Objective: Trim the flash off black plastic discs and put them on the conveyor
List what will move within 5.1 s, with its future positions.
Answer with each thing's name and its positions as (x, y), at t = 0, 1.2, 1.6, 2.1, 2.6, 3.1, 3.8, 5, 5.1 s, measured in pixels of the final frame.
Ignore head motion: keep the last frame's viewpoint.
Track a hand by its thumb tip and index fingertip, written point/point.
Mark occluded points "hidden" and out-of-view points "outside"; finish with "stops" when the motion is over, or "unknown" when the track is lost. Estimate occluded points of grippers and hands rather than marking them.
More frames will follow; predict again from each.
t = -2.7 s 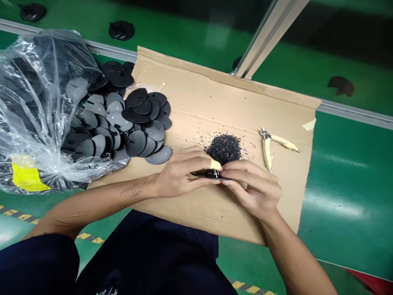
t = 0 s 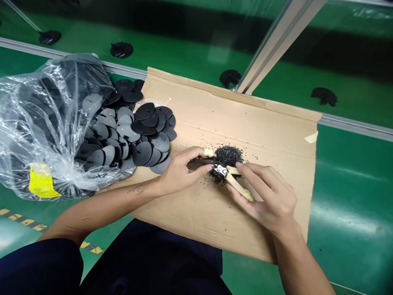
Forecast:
yellow-handled flush cutters: (233, 178) (239, 179) (241, 181) (238, 176) (222, 194) (250, 181) (242, 180) (267, 156) (272, 154)
black layered plastic disc assembly: (201, 164) (207, 173) (209, 178) (208, 173) (210, 171) (212, 170) (217, 177) (216, 169) (215, 169)
left hand: (212, 166)/(214, 157) (217, 180)/(218, 167) (219, 184)/(225, 174) (217, 180)/(224, 164) (214, 169)/(214, 160) (205, 166)/(218, 163) (211, 176)/(223, 167) (217, 155)/(206, 166) (206, 133)/(201, 159)
right hand: (228, 181)/(232, 164) (233, 183)/(235, 164) (233, 184)/(233, 169) (233, 178)/(234, 163) (222, 195)/(220, 179) (238, 183)/(243, 165) (236, 181)/(237, 165) (265, 157)/(269, 144) (271, 154)/(275, 143)

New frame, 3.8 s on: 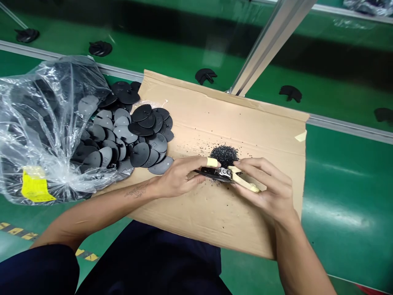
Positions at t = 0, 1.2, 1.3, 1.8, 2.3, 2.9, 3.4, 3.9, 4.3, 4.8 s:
yellow-handled flush cutters: (238, 177) (255, 152) (259, 150) (263, 149) (264, 152) (268, 149) (265, 155) stops
black layered plastic disc assembly: (214, 175) (215, 168) (215, 170) (179, 9) (175, 59) (156, 58) stops
black fan-shaped layered plastic piece: (206, 75) (206, 75) (206, 75) (206, 75) (206, 75) (204, 63) (237, 182) (255, 168) (230, 189) (224, 188)
black oval plastic disc: hidden hidden hidden hidden hidden hidden hidden (135, 93) (212, 186) hidden
left hand: (208, 174)/(220, 166) (214, 154)/(203, 165) (203, 133)/(198, 158) (181, 27)/(179, 26) (175, 62)/(172, 57) (220, 66)/(218, 60) (231, 175)/(246, 180) (141, 83)/(139, 82) (206, 164)/(218, 167) (207, 178)/(212, 185)
right hand: (232, 179)/(233, 162) (258, 155)/(263, 143) (264, 152)/(268, 142) (269, 151)/(270, 145) (270, 151)/(272, 146) (276, 152)/(271, 146) (240, 183)/(231, 175) (260, 166)/(250, 158) (234, 189)/(228, 180) (227, 185)/(230, 188)

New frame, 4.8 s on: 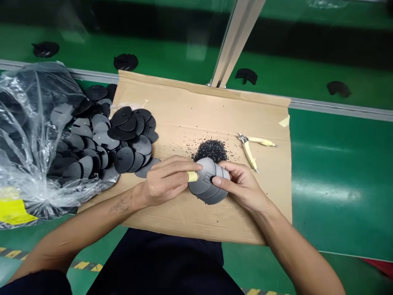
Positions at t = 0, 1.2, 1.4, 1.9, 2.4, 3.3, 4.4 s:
yellow-handled flush cutters: (250, 145) (250, 145) (250, 145) (250, 145) (250, 145) (250, 143) (221, 177)
black fan-shaped layered plastic piece: (209, 181) (201, 188) (200, 190) (201, 193) (201, 197) (187, 171) (195, 175)
left hand: (192, 173)/(196, 180) (203, 191)/(208, 176) (201, 191)/(206, 180) (200, 190)/(205, 181) (200, 193)/(204, 189) (195, 171)/(200, 162) (199, 180)/(204, 169)
right hand: (211, 178)/(216, 181) (211, 183)/(202, 181) (209, 184)/(200, 182) (209, 186)/(198, 183) (207, 190)/(199, 187) (242, 152)/(252, 139) (214, 178)/(213, 165)

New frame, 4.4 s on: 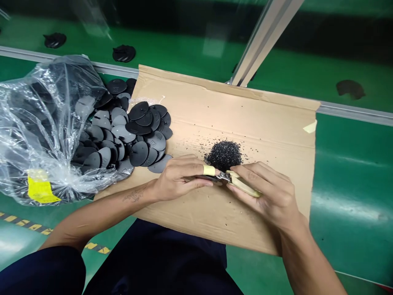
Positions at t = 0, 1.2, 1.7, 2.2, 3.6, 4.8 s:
yellow-handled flush cutters: (237, 182) (228, 197) (250, 188) (240, 191) (239, 182) (244, 176)
left hand: (214, 183)/(221, 172) (212, 175)/(215, 169) (209, 170)/(213, 167) (212, 178)/(216, 164) (207, 178)/(215, 174) (209, 179)/(225, 167)
right hand: (229, 182)/(229, 169) (224, 187)/(222, 181) (234, 181)/(235, 169) (232, 184)/(227, 177) (235, 172)/(234, 166) (238, 169)/(237, 162)

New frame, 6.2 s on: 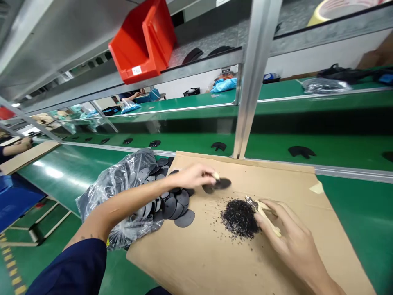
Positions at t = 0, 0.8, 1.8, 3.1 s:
yellow-handled flush cutters: (262, 213) (274, 210) (269, 207) (269, 207)
black fan-shaped layered plastic piece: (218, 184) (186, 149) stops
black fan-shaped layered plastic piece: (219, 146) (218, 148) (236, 218) (244, 244)
black oval plastic disc: hidden hidden (185, 193) (228, 236)
left hand: (215, 181)/(217, 182) (215, 150)/(211, 147) (193, 186)/(190, 189) (218, 223)/(226, 221)
right hand: (257, 213)/(258, 203) (267, 207)/(270, 202) (241, 227)/(232, 216) (236, 237)/(232, 234)

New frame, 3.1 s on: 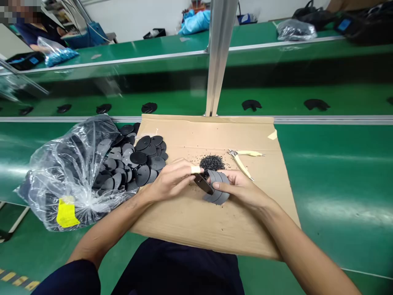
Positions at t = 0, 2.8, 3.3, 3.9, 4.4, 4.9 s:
black fan-shaped layered plastic piece: (217, 187) hidden hidden (130, 135) (111, 148) (143, 128)
black oval plastic disc: (203, 184) hidden hidden (67, 129) (27, 106) (124, 145)
left hand: (194, 175)/(201, 172) (200, 177)/(198, 158) (48, 114)/(54, 121) (62, 120)/(59, 120) (26, 94)/(30, 98) (134, 141)/(135, 120)

